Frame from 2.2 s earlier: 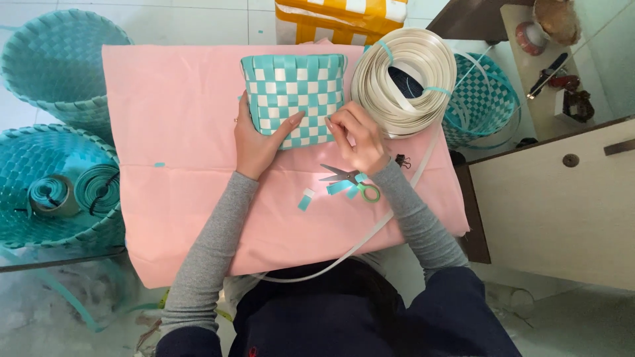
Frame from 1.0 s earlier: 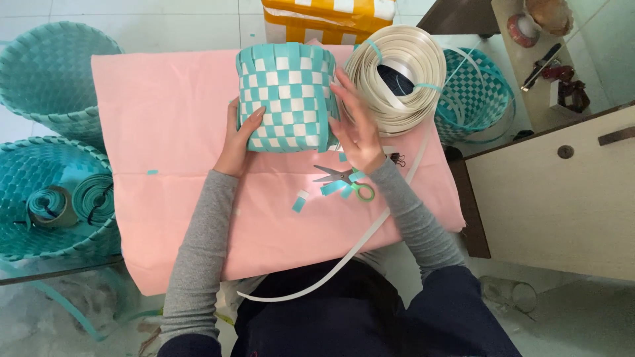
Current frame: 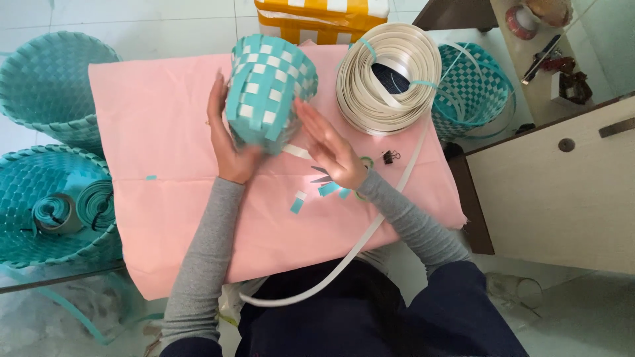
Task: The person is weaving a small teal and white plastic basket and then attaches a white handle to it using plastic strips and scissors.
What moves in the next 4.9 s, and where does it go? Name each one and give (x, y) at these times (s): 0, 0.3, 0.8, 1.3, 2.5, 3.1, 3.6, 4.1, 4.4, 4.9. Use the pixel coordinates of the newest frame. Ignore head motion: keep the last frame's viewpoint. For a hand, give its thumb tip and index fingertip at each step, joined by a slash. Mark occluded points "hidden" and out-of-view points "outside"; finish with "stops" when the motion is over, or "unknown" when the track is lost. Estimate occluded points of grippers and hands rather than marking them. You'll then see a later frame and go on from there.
small teal and white woven basket: (270, 93) (255, 84) (261, 93) (256, 86) (264, 87) (266, 89) (269, 91) (260, 91) (269, 90) (265, 85)
short white plastic handle strip: (296, 152) (289, 141) (255, 123) (336, 168) (302, 147) (304, 146) (307, 148) (303, 137) (302, 148) (298, 142)
left hand: (259, 135)/(221, 80) (277, 124)/(204, 85) (260, 118)/(196, 93) (275, 116)/(203, 87) (293, 126)/(228, 87) (294, 128)/(235, 92) (295, 129)/(227, 92) (288, 123)/(206, 91) (300, 131)/(220, 91) (298, 127)/(220, 87)
right hand: (311, 146)/(307, 106) (317, 164)/(311, 146) (300, 146)/(302, 121) (327, 169)/(303, 162) (312, 145)/(314, 154) (314, 146)/(319, 154) (316, 140)/(319, 146) (318, 131)/(313, 132) (309, 145)/(308, 146) (306, 142)/(305, 150)

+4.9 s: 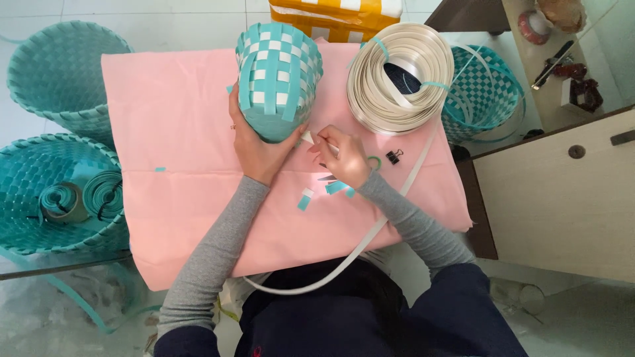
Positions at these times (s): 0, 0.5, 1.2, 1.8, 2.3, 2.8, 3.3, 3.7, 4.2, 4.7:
small teal and white woven basket: (278, 81) (280, 82) (273, 82) (269, 85) (270, 86) (268, 86) (272, 88) (292, 92) (291, 95) (283, 90)
short white plastic handle strip: (311, 139) (310, 140) (305, 135) (300, 137) (302, 139) (301, 137) (299, 144) (306, 155) (309, 165) (305, 153)
left hand: (309, 124)/(232, 82) (311, 125)/(240, 90) (300, 121)/(228, 98) (279, 107)/(208, 95) (279, 108)/(210, 98) (279, 108)/(208, 99) (279, 115)/(222, 98) (311, 136)/(251, 84) (314, 146)/(256, 88) (309, 130)/(242, 89)
right hand: (316, 140)/(315, 148) (318, 140)/(315, 150) (312, 134)/(310, 145) (311, 138)/(314, 153) (312, 136)/(313, 156) (308, 140)/(311, 148) (307, 143)/(310, 148) (296, 155)/(317, 152) (306, 144)/(312, 150) (314, 147)/(312, 157)

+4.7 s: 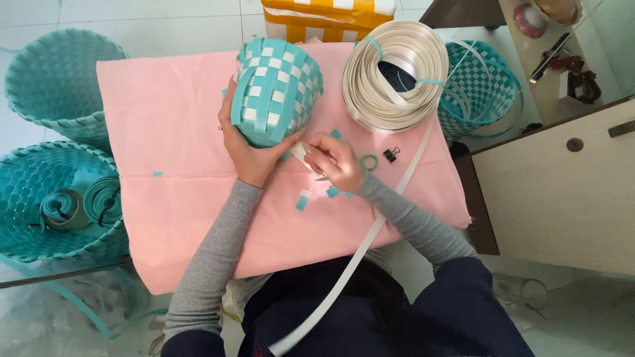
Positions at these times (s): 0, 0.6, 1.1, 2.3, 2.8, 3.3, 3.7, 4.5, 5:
small teal and white woven basket: (277, 91) (271, 89) (274, 88) (268, 89) (272, 89) (264, 87) (261, 87) (258, 86) (264, 87)
short white plastic handle strip: (301, 154) (332, 143) (339, 149) (298, 142) (301, 142) (298, 136) (298, 134) (292, 133) (289, 141)
left hand: (305, 131)/(236, 91) (302, 124)/(233, 88) (304, 123)/(237, 89) (296, 121)/(220, 87) (301, 123)/(228, 87) (296, 120)/(226, 91) (296, 118)/(227, 94) (291, 113)/(211, 92) (291, 117)/(229, 90)
right hand: (310, 147)/(308, 158) (377, 138)/(363, 157) (392, 153)/(379, 157) (310, 140)/(310, 146) (310, 139)/(321, 161) (310, 132)/(312, 158) (312, 129)/(310, 159) (300, 136)/(300, 144) (297, 143)/(294, 150)

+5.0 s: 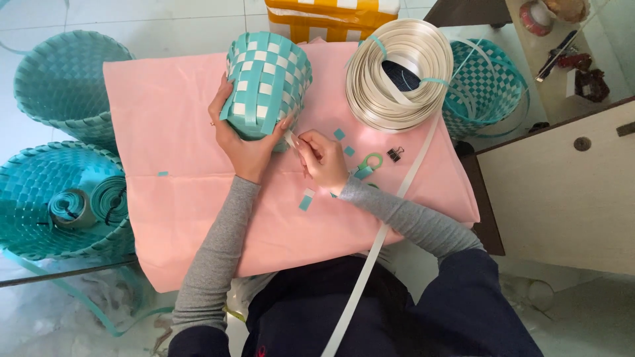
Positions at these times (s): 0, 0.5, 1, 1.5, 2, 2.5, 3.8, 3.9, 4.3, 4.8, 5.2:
small teal and white woven basket: (267, 85) (258, 86) (271, 88) (285, 96) (294, 100) (289, 94) (275, 93) (274, 93) (270, 91) (272, 88) (273, 86)
short white plastic handle strip: (292, 140) (286, 137) (295, 145) (308, 173) (304, 174) (324, 159) (297, 141) (297, 139) (307, 133) (303, 132) (302, 128)
left hand: (293, 116)/(231, 88) (280, 109)/(218, 88) (294, 120)/(233, 91) (307, 136)/(248, 93) (310, 138)/(250, 91) (312, 132)/(248, 92) (294, 125)/(236, 89) (294, 122)/(237, 88) (288, 114)/(238, 90) (302, 125)/(240, 91) (305, 124)/(233, 90)
right hand: (300, 141)/(297, 148) (295, 143)/(300, 141) (295, 140)/(303, 144) (293, 153)/(299, 143) (312, 157)/(306, 160) (310, 166)/(327, 140) (312, 142)/(308, 159) (311, 140)/(306, 156) (319, 132)/(317, 140) (313, 131)/(311, 140) (313, 126)/(311, 137)

